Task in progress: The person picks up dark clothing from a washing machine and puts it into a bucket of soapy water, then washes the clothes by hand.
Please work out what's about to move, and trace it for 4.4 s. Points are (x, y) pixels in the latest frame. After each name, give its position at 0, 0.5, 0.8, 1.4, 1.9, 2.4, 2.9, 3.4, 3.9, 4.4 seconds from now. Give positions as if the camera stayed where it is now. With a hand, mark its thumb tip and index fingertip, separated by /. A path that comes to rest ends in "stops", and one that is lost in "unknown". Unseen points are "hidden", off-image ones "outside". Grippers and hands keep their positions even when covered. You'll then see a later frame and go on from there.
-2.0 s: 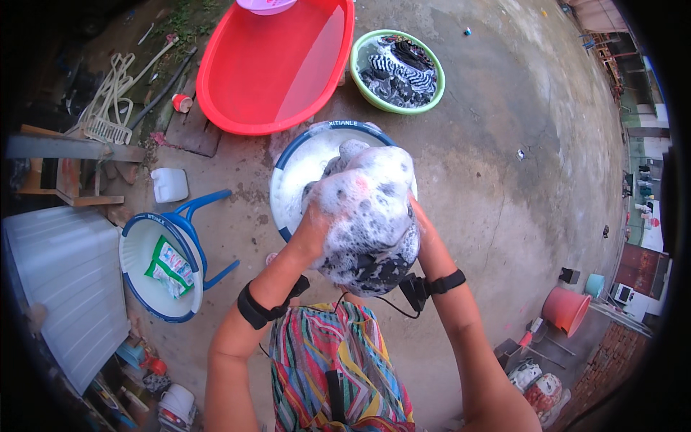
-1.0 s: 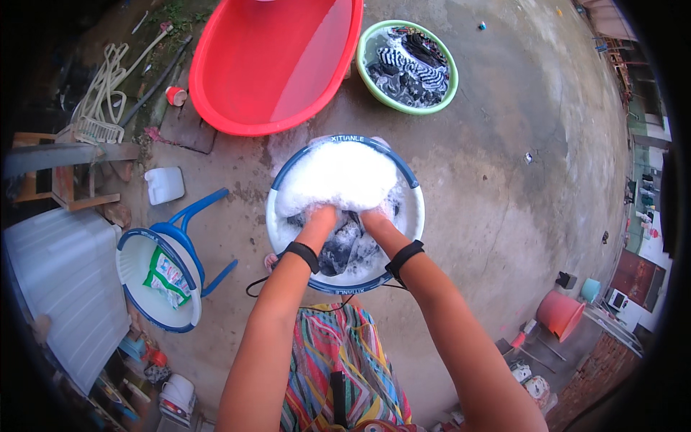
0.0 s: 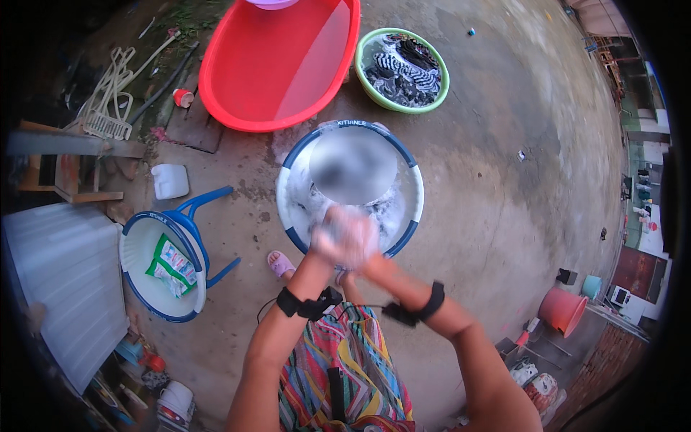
dark patterned garment: (345, 216) (343, 209) (351, 219) (353, 188) (356, 207) (361, 200) (354, 200) (350, 193) (344, 179) (341, 210)
left hand: (333, 200)/(346, 194) (336, 201)/(350, 199) (325, 189)/(348, 183) (343, 210)/(343, 176) (347, 202)/(343, 181) (340, 176)/(346, 179) (338, 203)/(352, 198) (330, 195)/(340, 189) (336, 199)/(330, 169) (332, 191)/(330, 183)
right hand: (327, 226)/(331, 217) (360, 179)/(359, 168) (383, 188)/(377, 191) (363, 218)/(380, 179) (362, 203)/(365, 195) (372, 181)/(375, 173) (363, 185)/(365, 170) (373, 171)/(379, 163) (352, 192)/(356, 185) (350, 202)/(352, 201)

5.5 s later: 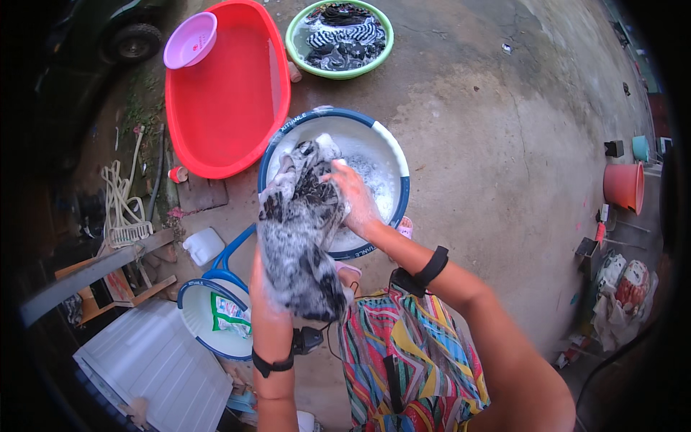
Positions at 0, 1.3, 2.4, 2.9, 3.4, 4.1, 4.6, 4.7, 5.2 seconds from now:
dark patterned garment: (302, 227) (342, 207) (316, 192) (321, 207) (305, 195) (330, 186) (341, 191) (346, 191) (323, 189)
left hand: (256, 242)/(274, 223) (328, 194)/(324, 192) (305, 206)/(325, 194) (296, 211)/(320, 195) (249, 216)/(277, 196) (332, 200)/(318, 180) (334, 194)/(331, 187) (328, 181)/(328, 184) (307, 205)/(321, 195)
right hand: (333, 198)/(329, 174) (348, 183)/(346, 180) (315, 187)/(322, 181) (338, 172)/(335, 163) (373, 143)/(366, 142) (331, 172)/(330, 162) (331, 179)/(334, 174) (321, 169)/(325, 163) (306, 206)/(320, 203)

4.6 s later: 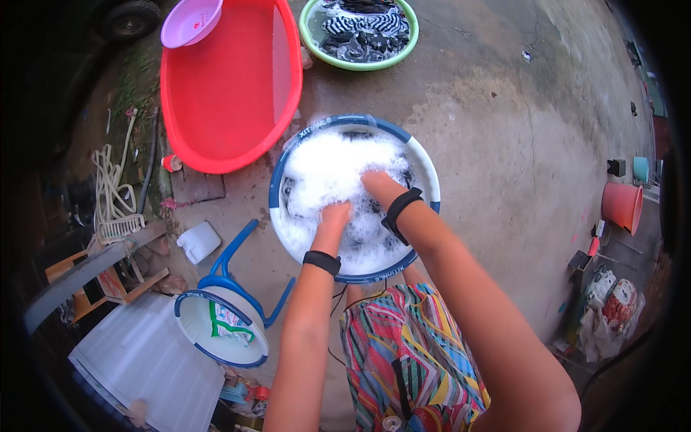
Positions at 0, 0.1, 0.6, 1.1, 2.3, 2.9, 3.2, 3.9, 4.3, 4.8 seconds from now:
dark patterned garment: (356, 200) (363, 202) (348, 210) (355, 237) (352, 199) (357, 204) (340, 231) (321, 255) (338, 212) (344, 195)
left hand: (349, 202)/(343, 193) (345, 191)/(342, 191) (327, 225)/(343, 213) (316, 258)/(339, 233) (346, 192)/(336, 185) (349, 188)/(352, 184) (310, 232)/(337, 223) (271, 285)/(296, 259) (286, 225)/(307, 214) (355, 214)/(337, 190)
right hand: (347, 187)/(349, 180) (339, 177)/(342, 169) (332, 233)/(346, 229) (381, 163)/(371, 151) (352, 186)/(356, 178) (352, 174)/(351, 167) (310, 280)/(317, 265) (353, 189)/(341, 169) (390, 165)/(381, 147) (357, 191)/(351, 166)

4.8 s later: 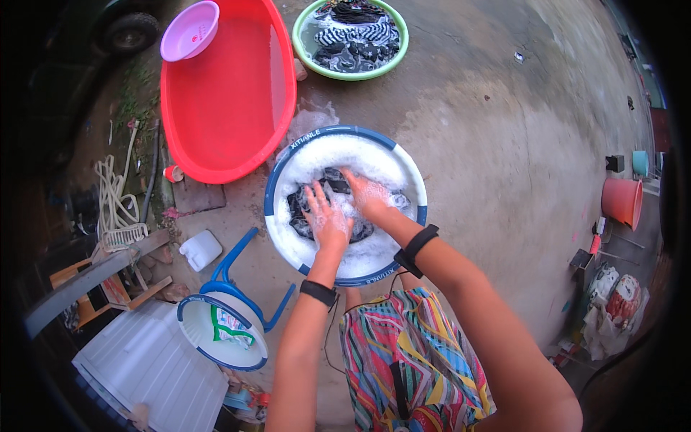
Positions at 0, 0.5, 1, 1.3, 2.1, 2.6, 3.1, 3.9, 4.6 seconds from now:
dark patterned garment: (337, 202) (347, 221) (346, 218) (333, 219) (333, 196) (346, 210) (349, 211) (328, 236) (346, 205)
left hand: (348, 220)/(330, 198) (349, 213)/(343, 210) (307, 221)/(333, 203) (303, 233)/(321, 215) (323, 226)/(294, 203) (331, 207)/(317, 192) (336, 194)/(328, 188) (302, 252)/(315, 239) (344, 225)/(325, 192)
right hand: (349, 198)/(343, 174) (346, 189)/(346, 176) (320, 264)/(321, 249) (318, 221)/(321, 213) (370, 186)/(376, 164) (345, 194)/(346, 175) (347, 201)/(348, 187) (339, 247)/(339, 234) (349, 207)/(337, 178)

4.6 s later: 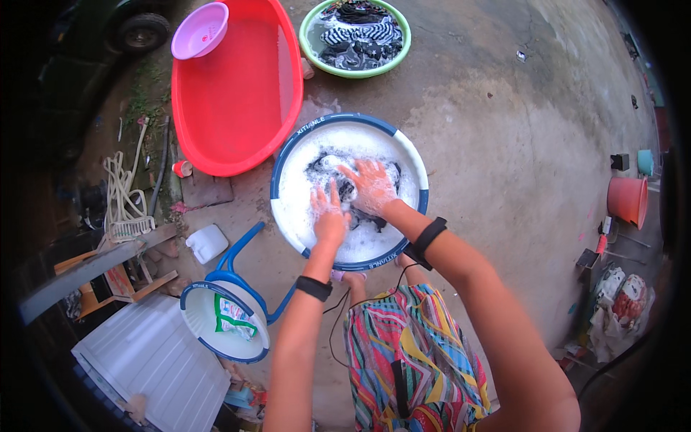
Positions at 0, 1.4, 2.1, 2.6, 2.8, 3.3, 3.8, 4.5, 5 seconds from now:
dark patterned garment: (350, 192) (351, 206) (361, 204) (381, 237) (349, 204) (352, 184) (376, 195) (343, 218) (353, 185)
left hand: (348, 212)/(330, 180) (323, 212)/(325, 194) (357, 245)/(362, 236) (330, 214)/(348, 194) (308, 219)/(301, 198) (355, 203)/(333, 179) (355, 188)/(354, 188) (332, 198)/(347, 187) (343, 215)/(312, 199)
right hand: (352, 194)/(341, 166) (384, 201)/(376, 185) (373, 174)/(374, 168) (409, 243)/(424, 222) (405, 158)/(409, 152) (353, 184)/(358, 161) (379, 183)/(384, 175) (352, 239)/(351, 221) (385, 172)/(386, 151)

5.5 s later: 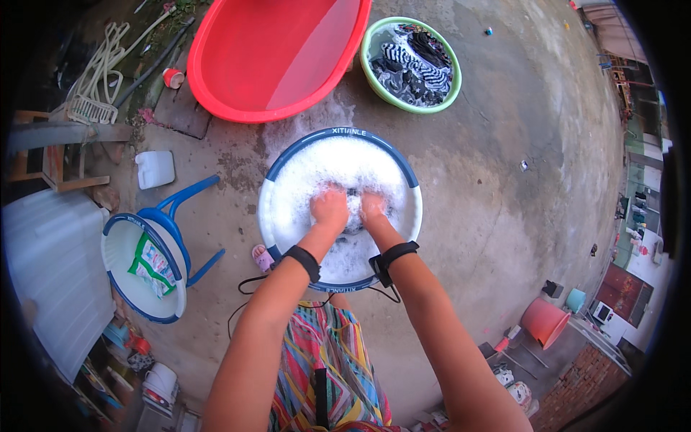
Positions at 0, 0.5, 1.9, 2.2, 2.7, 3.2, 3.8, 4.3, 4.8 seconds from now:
dark patterned garment: (353, 211) (351, 221) (348, 232) (347, 243) (347, 214) (356, 228) (343, 233) (352, 212) (357, 233)
left hand: (342, 205)/(339, 193) (347, 194)/(339, 189) (339, 215)/(351, 206) (330, 196)/(359, 210) (336, 210)/(323, 178) (336, 194)/(331, 186) (352, 205)/(365, 200) (344, 211)/(338, 182) (354, 202)/(348, 190)
right hand: (357, 201)/(360, 193) (357, 198)/(359, 194) (357, 239)/(363, 217) (341, 292)/(336, 268) (363, 202)/(371, 175) (359, 195)/(364, 183) (344, 234)/(349, 211) (366, 214)/(379, 180) (359, 202)/(362, 187)

